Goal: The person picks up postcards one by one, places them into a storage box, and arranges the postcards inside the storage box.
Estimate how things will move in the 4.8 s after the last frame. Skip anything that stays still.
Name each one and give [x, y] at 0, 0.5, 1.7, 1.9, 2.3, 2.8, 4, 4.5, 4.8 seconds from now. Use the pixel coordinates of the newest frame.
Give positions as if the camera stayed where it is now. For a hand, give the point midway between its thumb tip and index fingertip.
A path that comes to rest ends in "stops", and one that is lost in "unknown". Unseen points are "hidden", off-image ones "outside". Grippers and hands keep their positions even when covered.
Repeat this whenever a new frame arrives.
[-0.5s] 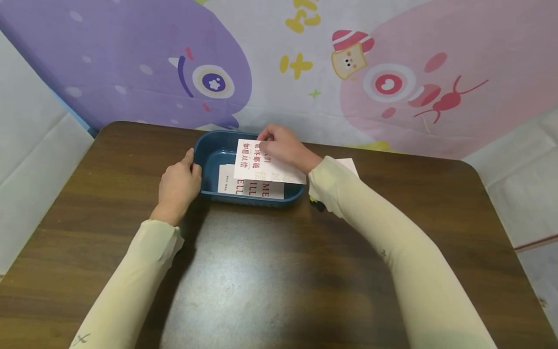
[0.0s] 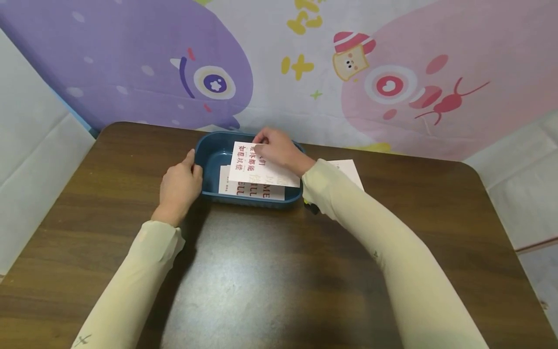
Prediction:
white postcard with large red Chinese characters: [264, 166] [258, 171] [252, 180] stops
right hand: [253, 147] [247, 151] [240, 161] [240, 162] [240, 165] [239, 170] [241, 172] [245, 164] [246, 161]

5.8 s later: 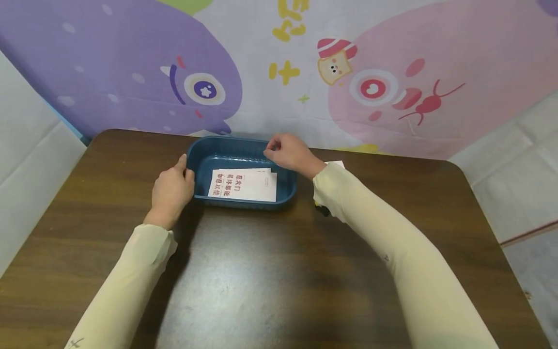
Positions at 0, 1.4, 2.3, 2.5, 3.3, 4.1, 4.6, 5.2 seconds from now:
white postcard with two lines of small red text: [337, 165] [337, 165] [337, 165] [337, 165] [337, 165] [341, 186] stops
right hand: [264, 154] [302, 155] [327, 166] [330, 168] [334, 177] [335, 177] [337, 173] [341, 169]

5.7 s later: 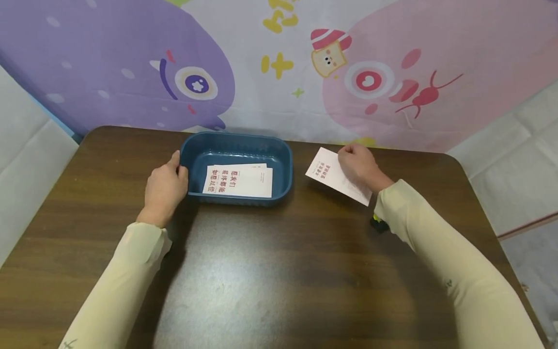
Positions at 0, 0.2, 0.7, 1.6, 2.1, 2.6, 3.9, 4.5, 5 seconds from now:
white postcard with two lines of small red text: [338, 176] [339, 173] [333, 167] [320, 161] [311, 159] [304, 158] [289, 157] [282, 156] [279, 156]
right hand: [337, 157] [332, 151] [317, 145] [303, 139] [296, 139] [289, 136] [274, 137] [268, 135] [265, 136]

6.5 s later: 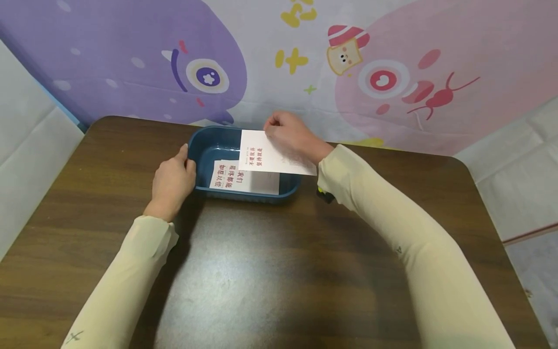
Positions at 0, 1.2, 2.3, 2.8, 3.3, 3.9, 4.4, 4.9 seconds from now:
white postcard with two lines of small red text: [277, 154] [261, 155] [248, 159] [245, 161] [243, 163] [242, 168] [242, 170] [243, 174]
right hand: [263, 132] [247, 132] [237, 135] [234, 138] [233, 141] [233, 146] [233, 148] [234, 152]

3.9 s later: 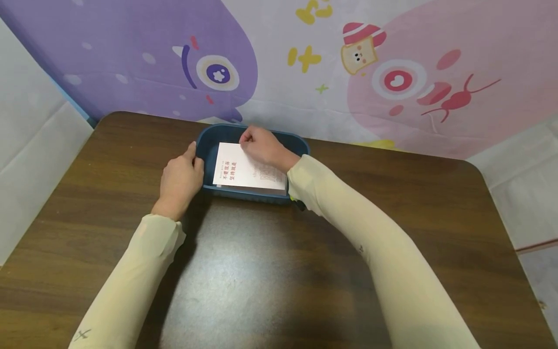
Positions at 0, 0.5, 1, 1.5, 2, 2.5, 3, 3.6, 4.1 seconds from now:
white postcard with two lines of small red text: [250, 167] [250, 170] [251, 173] [251, 176] [251, 178] [251, 179] [251, 180] [251, 180] hidden
right hand: [241, 145] [242, 147] [242, 151] [242, 155] [243, 158] [244, 159] [244, 162] [244, 164] unknown

